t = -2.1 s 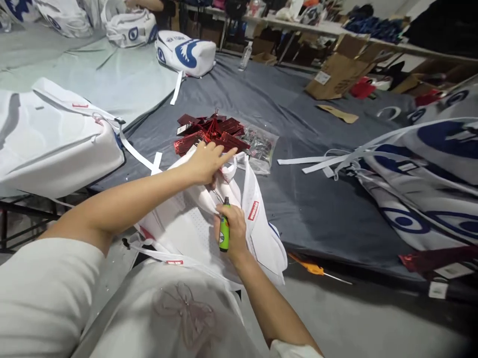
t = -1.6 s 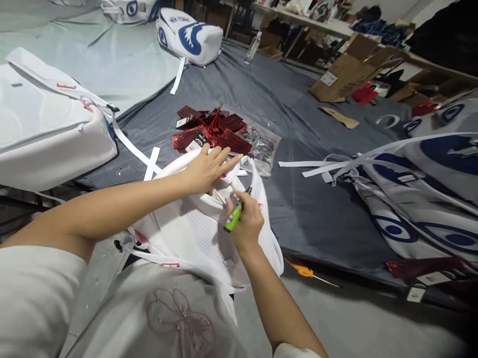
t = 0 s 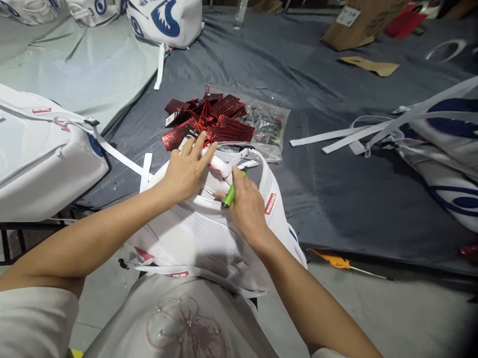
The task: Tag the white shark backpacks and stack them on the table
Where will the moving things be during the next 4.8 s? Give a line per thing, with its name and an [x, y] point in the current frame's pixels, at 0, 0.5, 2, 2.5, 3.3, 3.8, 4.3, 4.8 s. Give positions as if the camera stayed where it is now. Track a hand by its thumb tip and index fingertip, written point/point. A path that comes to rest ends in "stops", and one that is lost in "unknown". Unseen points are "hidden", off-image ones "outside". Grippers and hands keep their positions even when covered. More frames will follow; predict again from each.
white shark backpack: [214, 227] [200, 224] [204, 225] [204, 226] [192, 250] [194, 248] [194, 244] [190, 243]
green pen-shaped tool: [232, 191] [223, 202] [218, 206] [215, 205] [186, 230] [164, 239] [166, 227] [150, 169]
left hand: [201, 182]/[215, 144] [200, 178]/[213, 145] [200, 180]/[213, 146] [200, 180]/[215, 145] [159, 217]/[157, 172] [155, 202]/[153, 154] [146, 210]/[145, 156] [143, 202]/[142, 158]
right hand: [225, 190]/[232, 167] [213, 204]/[209, 195] [208, 202]/[207, 197] [208, 202]/[206, 196] [177, 235]/[173, 228] [148, 241]/[146, 229] [158, 231]/[150, 223] [156, 196]/[138, 174]

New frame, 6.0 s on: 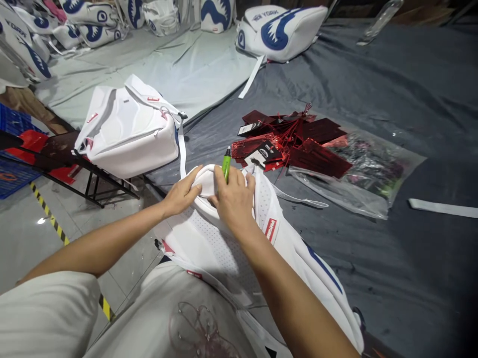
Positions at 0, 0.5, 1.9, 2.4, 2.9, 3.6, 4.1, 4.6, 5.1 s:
white shark backpack: [250, 254] [247, 250] hidden [244, 246] [241, 244] [239, 244] [235, 241] [236, 243] [239, 246]
green pen-shaped tool: [226, 166] [218, 162] [227, 209] [212, 202] [209, 201] [209, 199] [211, 199] [374, 198] [344, 218]
clear plastic bag of small items: [371, 171] [371, 171] [371, 171] [371, 171] [371, 171] [371, 171] [371, 171] [371, 171] [375, 185]
right hand: [213, 192]/[216, 168] [209, 187]/[210, 165] [225, 213]/[221, 202] [211, 203]/[210, 203] [208, 204]/[205, 201] [209, 205]/[207, 200] [207, 205]/[204, 200] [347, 204]/[345, 197] [340, 222]/[336, 214]

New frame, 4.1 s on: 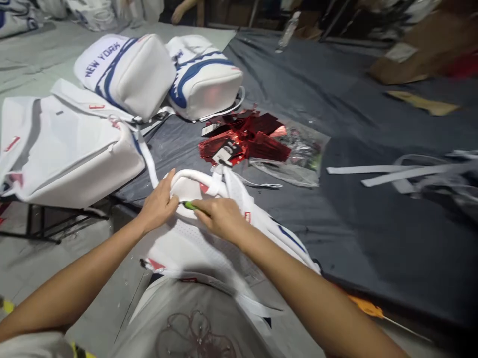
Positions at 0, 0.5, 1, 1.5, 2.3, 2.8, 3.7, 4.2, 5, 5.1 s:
white shark backpack: [220, 239] [221, 240] [224, 242] [222, 244] [219, 248] [193, 267] [204, 251] stops
green pen-shaped tool: [190, 206] [308, 176] [291, 193] [299, 203] [346, 240] [250, 260] [192, 219] [176, 193] [180, 203] [174, 204]
clear plastic bag of small items: [300, 154] [300, 154] [302, 165] [307, 187] [295, 201] stops
small dark packet: hidden hidden hidden hidden [319, 235] [216, 252] hidden hidden hidden hidden
left hand: [174, 195]/[171, 170] [174, 193]/[169, 174] [175, 193]/[167, 174] [173, 193]/[169, 174] [166, 199]/[150, 174] [208, 253]/[213, 251] [175, 219]/[157, 196] [169, 212]/[160, 195] stops
right hand: [188, 212]/[184, 208] [294, 184]/[291, 178] [289, 196]/[286, 191] [300, 203]/[299, 200] [343, 243]/[337, 246] [241, 259]/[224, 252] [201, 213]/[199, 215] [177, 203]/[177, 203] [179, 206]/[174, 202] [179, 206]/[176, 205]

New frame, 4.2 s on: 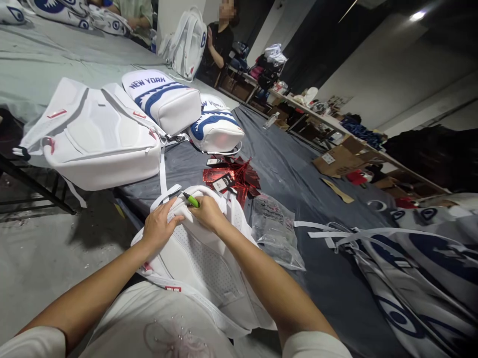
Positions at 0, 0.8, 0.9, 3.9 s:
white shark backpack: [205, 255] [204, 255] [205, 254] [345, 258]
white shark backpack: [101, 137] [101, 137] [101, 137] [120, 158]
green pen-shaped tool: [192, 201] [194, 210] [188, 210] [289, 254]
left hand: [181, 216]/[177, 199] [180, 217]/[177, 199] [178, 216]/[177, 199] [154, 160]/[136, 162]
right hand: [191, 209]/[190, 210] [193, 212]/[189, 208] [192, 213]/[189, 211] [282, 250]/[279, 244]

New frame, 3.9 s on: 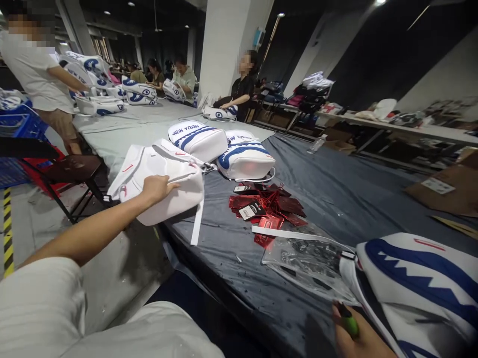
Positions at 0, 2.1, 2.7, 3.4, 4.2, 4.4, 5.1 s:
white shark backpack: [158, 184] [213, 293] [238, 292] [252, 268] [247, 257] [236, 251] [231, 237]
green pen-shaped tool: [348, 320] hidden [277, 309] [272, 323] [302, 309] [295, 316] [315, 308]
left hand: [179, 185]/[167, 186] [224, 200]/[200, 161] [263, 261]/[268, 247] [273, 259]/[259, 239] [262, 272]/[259, 255] [260, 268]/[260, 259] [257, 267]/[256, 273]
right hand: [333, 310]/[332, 301] [364, 296]/[361, 261] [292, 334]/[292, 298] [283, 326]/[286, 299] [304, 313]/[309, 292] [302, 303]/[296, 281] [283, 282]/[279, 283]

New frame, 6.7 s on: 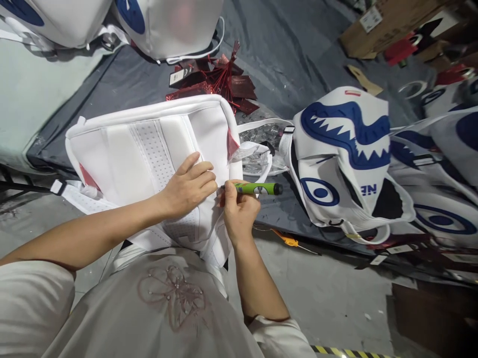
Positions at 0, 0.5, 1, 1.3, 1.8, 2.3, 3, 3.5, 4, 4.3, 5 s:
white shark backpack: [157, 174] [174, 199] [205, 260] [213, 252] [208, 234] [202, 213] [203, 210] [203, 208] [202, 211] [207, 219] [216, 217]
green pen-shaped tool: [254, 188] [234, 214] [228, 262] [236, 271] [245, 237] [258, 204] [236, 198] [232, 197] [230, 197] [213, 196] [213, 189]
left hand: [206, 184]/[208, 190] [204, 171]/[195, 172] [199, 235]/[193, 218] [207, 194]/[254, 150] [212, 187]/[256, 146] [214, 176]/[239, 136] [218, 170]/[239, 137] [219, 173]/[239, 138] [206, 176]/[236, 136] [188, 176]/[220, 121] [184, 165]/[216, 121]
right hand: [228, 182]/[224, 185] [225, 201]/[226, 190] [220, 241]/[215, 221] [226, 243]/[223, 237] [228, 225]/[225, 208] [239, 199]/[241, 180] [229, 201]/[219, 190] [229, 200]/[216, 192] [227, 200]/[215, 190] [211, 199]/[199, 186] [209, 191]/[200, 178]

